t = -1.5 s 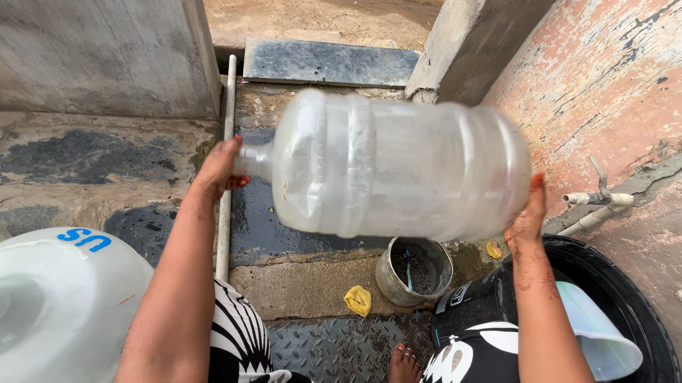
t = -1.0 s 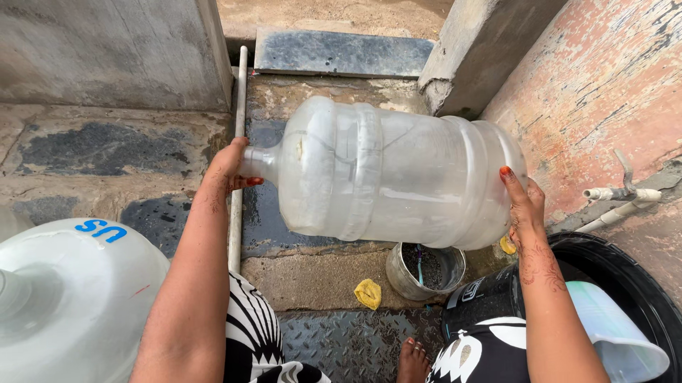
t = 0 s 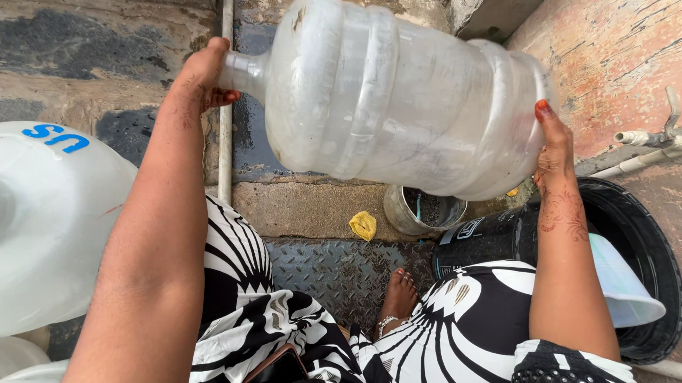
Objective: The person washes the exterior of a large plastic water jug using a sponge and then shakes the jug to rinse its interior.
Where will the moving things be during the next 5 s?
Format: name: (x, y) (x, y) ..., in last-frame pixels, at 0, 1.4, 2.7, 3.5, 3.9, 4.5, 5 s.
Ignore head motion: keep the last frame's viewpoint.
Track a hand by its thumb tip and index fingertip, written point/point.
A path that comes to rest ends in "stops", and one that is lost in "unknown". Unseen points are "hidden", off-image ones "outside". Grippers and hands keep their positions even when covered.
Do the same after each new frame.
large translucent plastic water jug: (400, 104) (418, 85) (455, 36) (405, 73) (324, 91) (320, 125) outside
left hand: (225, 41)/(232, 64) (236, 47)/(241, 65) outside/(223, 1) unknown
right hand: (546, 104)/(533, 105) (567, 94)/(560, 93) (660, 106)/(633, 73) (581, 100)/(539, 93) (498, 104)/(467, 114) (343, 82)/(377, 41) outside

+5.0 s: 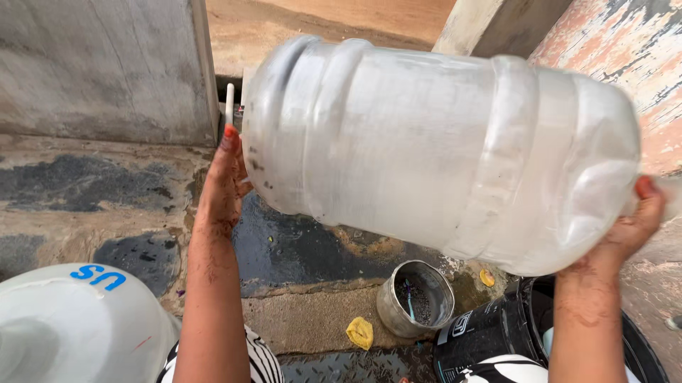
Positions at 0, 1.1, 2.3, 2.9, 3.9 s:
large translucent plastic water jug: (442, 157) (400, 159) (373, 197) (364, 232) (370, 198)
left hand: (235, 136)/(257, 131) (352, 143)/(305, 85) (274, 118)/(264, 141) (298, 159)/(259, 172) (281, 133)/(254, 139)
right hand: (645, 188)/(613, 161) (494, 226)/(476, 227) (500, 228)/(487, 231) (480, 239)/(466, 257) (492, 223)/(481, 223)

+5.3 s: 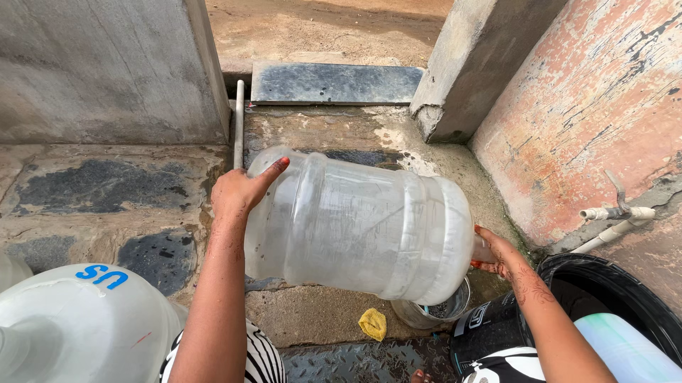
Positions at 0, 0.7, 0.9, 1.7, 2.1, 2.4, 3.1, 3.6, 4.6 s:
large translucent plastic water jug: (360, 227) (358, 230) (358, 227) (364, 177) (358, 232) (370, 165) (351, 214) (355, 217) (377, 178)
left hand: (285, 166)/(251, 184) (286, 174)/(250, 188) (285, 174)/(252, 188) (237, 130)/(238, 128) (284, 171)/(242, 182) (243, 126)/(239, 124) (274, 158)/(227, 161) (278, 161)/(231, 164) (261, 146)/(253, 141)
right hand: (479, 228)/(476, 238) (480, 233)/(473, 237) (480, 233)/(473, 237) (510, 210)/(497, 209) (482, 231)/(472, 250) (512, 206)/(494, 206) (476, 230)/(463, 245) (478, 230)/(467, 245) (526, 207)/(508, 208)

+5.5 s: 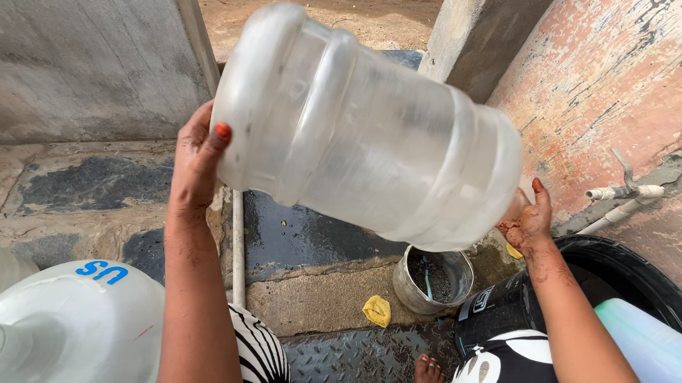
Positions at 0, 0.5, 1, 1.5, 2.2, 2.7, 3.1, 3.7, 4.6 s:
large translucent plastic water jug: (368, 136) (358, 179) (350, 202) (364, 158) (356, 215) (362, 214) (359, 215) (347, 219) (359, 202)
left hand: (230, 132)/(233, 99) (267, 142)/(230, 134) (270, 153)/(240, 151) (262, 139)/(237, 117) (278, 165)/(239, 163) (281, 165)/(241, 166) (275, 163)/(240, 167) (265, 164)/(224, 166) (281, 156)/(234, 153)
right hand: (532, 182)/(501, 184) (506, 194)/(485, 205) (480, 216)/(468, 230) (509, 190)/(494, 190) (483, 225)/(474, 242) (495, 217)/(487, 231) (493, 219)/(485, 236) (479, 224)/(472, 231) (487, 207)/(471, 226)

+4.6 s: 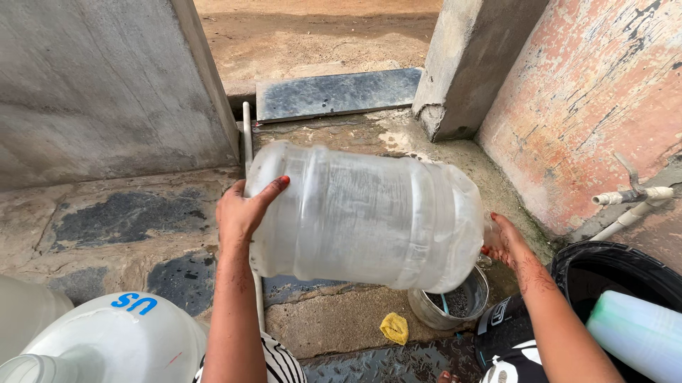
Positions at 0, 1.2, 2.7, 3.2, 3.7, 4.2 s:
large translucent plastic water jug: (365, 218) (373, 173) (376, 191) (381, 179) (380, 239) (380, 190)
left hand: (287, 182)/(243, 182) (241, 153)/(250, 157) (282, 169)/(268, 171) (264, 167)/(265, 159) (303, 193)/(265, 197) (264, 160)/(259, 166)
right hand: (494, 213)/(480, 233) (519, 194)/(504, 191) (521, 203)/(509, 208) (533, 198)/(515, 199) (503, 224)/(497, 228) (526, 194)/(514, 201)

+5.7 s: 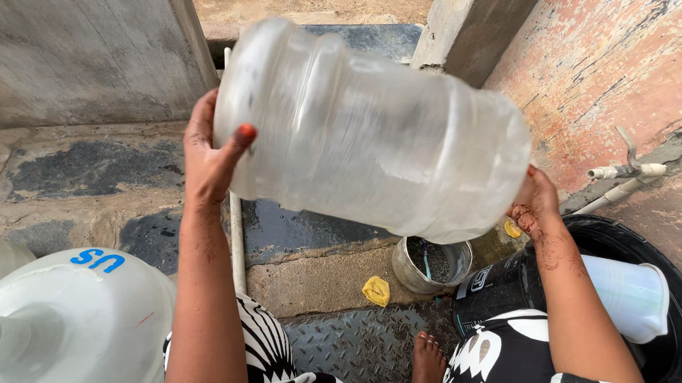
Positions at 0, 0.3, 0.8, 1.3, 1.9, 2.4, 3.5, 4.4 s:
large translucent plastic water jug: (371, 134) (367, 203) (370, 170) (376, 158) (365, 189) (365, 168) (360, 194) (362, 199)
left hand: (261, 126)/(224, 93) (288, 151)/(243, 150) (237, 112)/(237, 129) (186, 87)/(230, 100) (269, 142)/(249, 149) (279, 137)/(241, 132) (281, 145)/(248, 151) (281, 147)/(249, 151)
right hand: (530, 167)/(514, 168) (494, 203)/(486, 215) (515, 184)/(499, 192) (526, 183)/(509, 181) (504, 182)/(494, 190) (514, 173)/(501, 185) (489, 197)/(477, 221) (496, 203)/(487, 213)

